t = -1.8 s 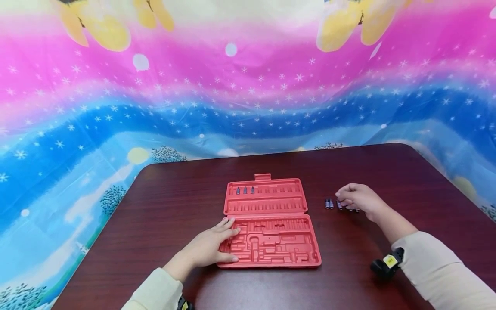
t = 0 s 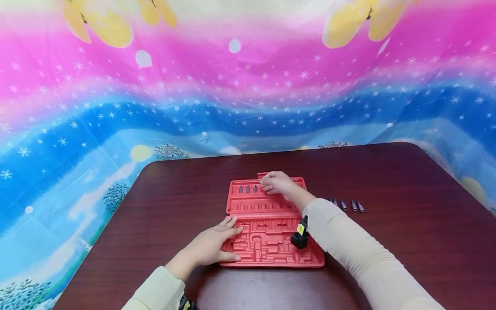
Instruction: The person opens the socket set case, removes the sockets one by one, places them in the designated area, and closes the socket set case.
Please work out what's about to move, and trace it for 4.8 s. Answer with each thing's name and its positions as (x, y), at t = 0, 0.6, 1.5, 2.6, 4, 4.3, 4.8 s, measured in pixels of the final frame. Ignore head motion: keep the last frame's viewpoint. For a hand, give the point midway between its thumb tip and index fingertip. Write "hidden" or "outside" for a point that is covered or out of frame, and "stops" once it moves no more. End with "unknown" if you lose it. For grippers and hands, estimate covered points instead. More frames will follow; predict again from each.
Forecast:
small metal bit socket: (255, 189) (255, 189) (256, 188) (257, 182) (298, 186) (317, 187) (338, 190)
right hand: (264, 181) (255, 181) (253, 182) (257, 178) (299, 181) (319, 183) (341, 186)

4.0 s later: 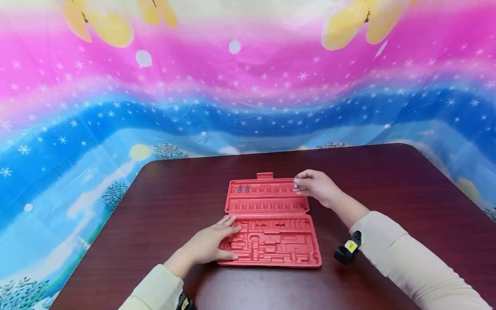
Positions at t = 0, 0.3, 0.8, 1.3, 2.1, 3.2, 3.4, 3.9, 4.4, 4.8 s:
small metal bit socket: (296, 185) (315, 187) (335, 190) (355, 191) (369, 204) stops
right hand: (298, 181) (317, 183) (338, 185) (358, 187) (371, 199) (368, 204) (369, 204) (369, 203) (371, 202) (374, 198)

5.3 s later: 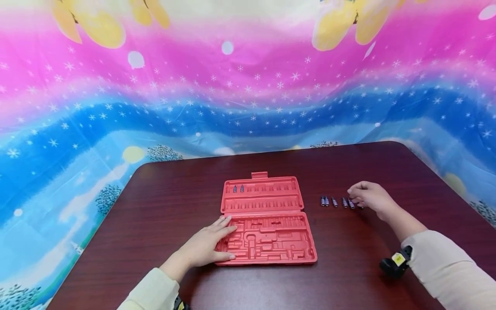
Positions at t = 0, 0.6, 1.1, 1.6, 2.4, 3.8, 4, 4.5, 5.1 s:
right hand: (352, 190) (320, 190) (296, 186) (273, 182) (246, 181) (242, 184) (242, 184) (243, 178) (250, 180)

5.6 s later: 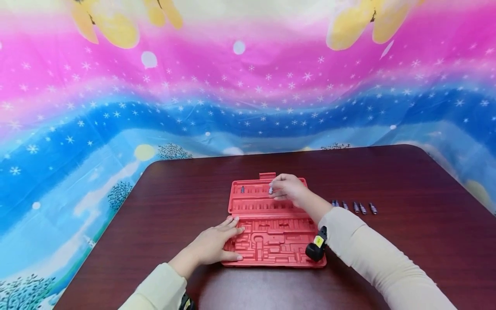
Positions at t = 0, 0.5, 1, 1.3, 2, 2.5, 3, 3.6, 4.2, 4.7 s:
small metal bit socket: (270, 189) (292, 190) (318, 190) (329, 190) (364, 193) (384, 200) (385, 207) stops
right hand: (273, 184) (294, 185) (321, 185) (333, 185) (369, 188) (386, 194) (386, 202) stops

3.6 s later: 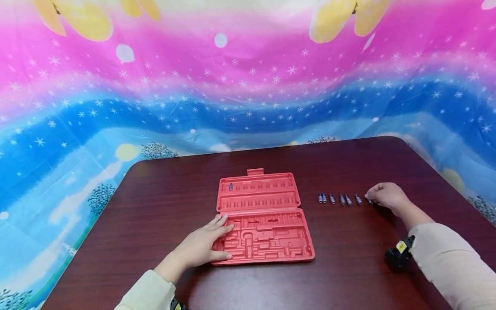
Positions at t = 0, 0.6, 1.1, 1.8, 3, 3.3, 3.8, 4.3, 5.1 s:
right hand: (369, 196) (369, 196) (370, 197) (370, 190) (293, 187) (276, 183) (251, 180) (235, 179) (230, 179)

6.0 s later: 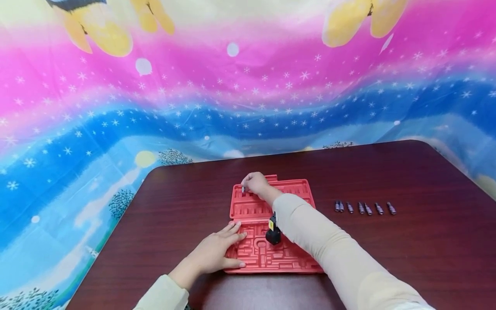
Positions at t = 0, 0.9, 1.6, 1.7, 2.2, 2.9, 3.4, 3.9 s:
small metal bit socket: (243, 189) (257, 185) (293, 188) (299, 189) (331, 195) (376, 200) (400, 204) (405, 208)
right hand: (245, 184) (259, 178) (296, 184) (301, 186) (334, 190) (381, 195) (402, 199) (404, 203)

